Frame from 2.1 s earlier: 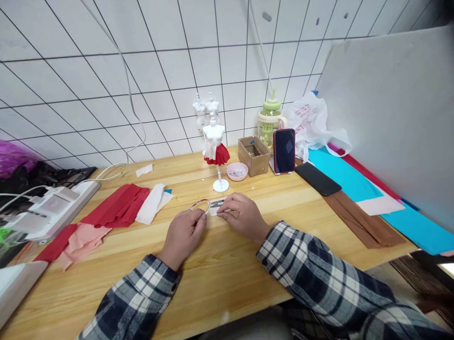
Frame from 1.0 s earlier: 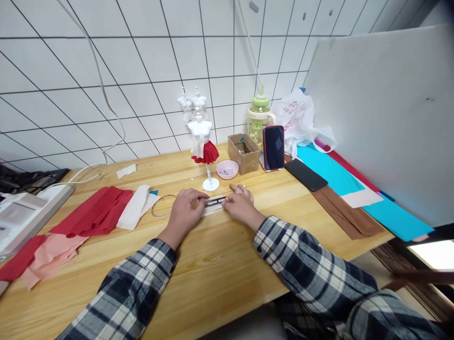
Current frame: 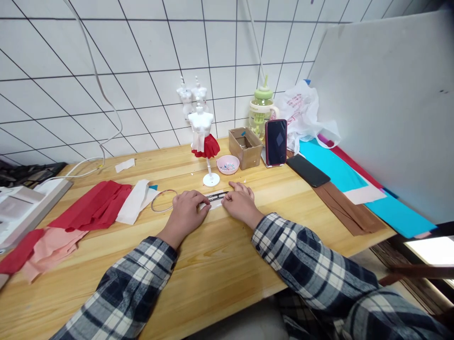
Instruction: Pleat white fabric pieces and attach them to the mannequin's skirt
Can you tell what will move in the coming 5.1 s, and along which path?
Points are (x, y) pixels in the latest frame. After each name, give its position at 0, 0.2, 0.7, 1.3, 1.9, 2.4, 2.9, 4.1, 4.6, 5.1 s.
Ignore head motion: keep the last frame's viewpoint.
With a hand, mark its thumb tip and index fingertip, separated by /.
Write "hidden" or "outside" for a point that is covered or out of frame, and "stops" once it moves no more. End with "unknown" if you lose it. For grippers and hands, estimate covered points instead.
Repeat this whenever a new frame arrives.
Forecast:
black thread snips: (216, 196) (216, 196) (216, 196) (216, 196) (220, 196) (220, 195) (217, 196) (236, 187) stops
left hand: (209, 205)/(208, 205) (208, 205)/(209, 205) (212, 208)/(214, 206) (211, 215)/(218, 212) (213, 214)/(219, 211) (214, 213)/(218, 211) (171, 198)/(173, 196) (191, 213)/(201, 208) (195, 217)/(199, 207) (203, 208)/(203, 212)
right hand: (224, 200)/(224, 205) (223, 199)/(224, 205) (223, 201)/(224, 204) (225, 202)/(224, 203) (225, 201)/(230, 195) (236, 197)/(232, 189) (234, 192)/(231, 184) (218, 192)/(217, 188) (212, 214)/(209, 189) (217, 211)/(212, 188)

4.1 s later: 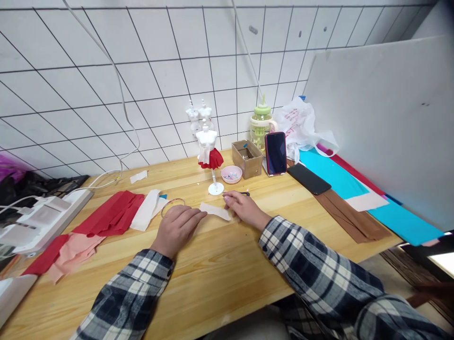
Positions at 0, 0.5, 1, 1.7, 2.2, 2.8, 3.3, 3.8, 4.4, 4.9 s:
small white fabric piece: (216, 212) (220, 210) (222, 208) (218, 211) (224, 217) (221, 219) (217, 224) stops
left hand: (198, 219)/(207, 215) (201, 222)/(205, 213) (209, 215)/(208, 219) (213, 216)/(212, 219) (215, 218)/(216, 219) (213, 217)/(213, 219) (212, 219)/(212, 220) (214, 218)/(214, 219) stops
right hand: (223, 200)/(222, 196) (217, 220)/(214, 197) (221, 217)/(217, 197) (215, 216)/(217, 197) (218, 211)/(219, 195) (219, 208)/(217, 199) (215, 217)/(213, 217) (216, 215)/(214, 217) stops

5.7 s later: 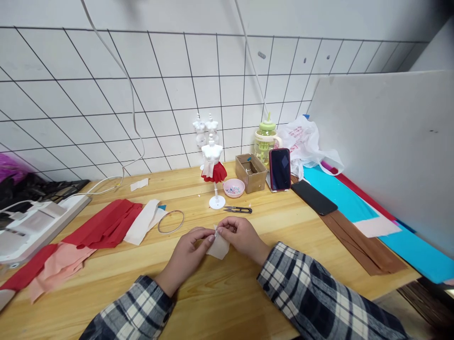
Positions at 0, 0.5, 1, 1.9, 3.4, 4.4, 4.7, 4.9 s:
small white fabric piece: (219, 246) (212, 242) (209, 242) (207, 242) (211, 247) (213, 244) stops
left hand: (214, 237)/(219, 236) (210, 232)/(211, 235) (207, 230)/(209, 233) (206, 230)/(207, 234) (208, 234)/(210, 237) (209, 235)/(212, 235) (213, 237)/(212, 233) (213, 236)/(213, 234)
right hand: (218, 230)/(218, 232) (215, 234)/(208, 232) (215, 237)/(205, 231) (216, 242)/(204, 230) (213, 238)/(207, 235) (218, 234)/(211, 231) (218, 233)/(215, 226) (218, 234)/(215, 232)

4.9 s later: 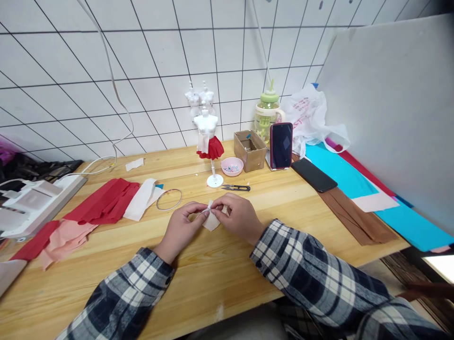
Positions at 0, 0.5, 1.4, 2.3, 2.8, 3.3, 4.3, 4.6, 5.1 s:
right hand: (214, 210)/(211, 208) (215, 213)/(214, 212) (214, 215)/(215, 214) (213, 212)/(212, 214) (210, 214)/(204, 214) (213, 212)/(209, 210) (216, 203)/(216, 207) (216, 204)/(218, 207) (217, 204)/(217, 197)

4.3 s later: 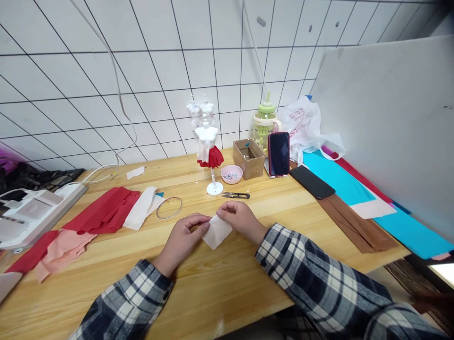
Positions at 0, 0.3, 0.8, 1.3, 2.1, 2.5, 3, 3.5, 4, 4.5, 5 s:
small white fabric piece: (216, 231) (216, 228) (215, 231) (209, 235) (213, 232) (213, 230) (211, 232) (213, 235) (214, 233) (212, 235) (208, 236)
right hand: (216, 212)/(217, 215) (217, 213)/(218, 216) (218, 212)/(218, 205) (211, 223)/(210, 224) (214, 221)/(214, 220) (217, 220)/(215, 220) (214, 221)/(214, 219) (215, 223)/(214, 222) (215, 219)/(215, 222) (213, 222)/(212, 224) (211, 225)/(210, 225)

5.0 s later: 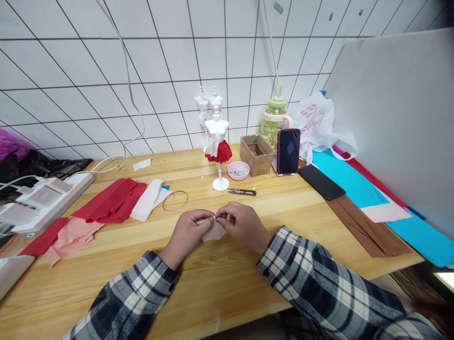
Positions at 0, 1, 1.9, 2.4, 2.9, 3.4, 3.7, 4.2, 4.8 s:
small white fabric piece: (214, 230) (218, 230) (221, 221) (221, 226) stops
white tape backing strip: hidden (209, 222) (230, 197) (255, 147) hidden hidden hidden hidden hidden
right hand: (218, 220)/(216, 219) (220, 220)/(219, 220) (234, 194)/(237, 194) (257, 140)/(257, 137) (261, 146)/(259, 145) (221, 208)/(214, 206) (224, 210)/(222, 211) (226, 214)/(223, 214) (229, 214)/(221, 206)

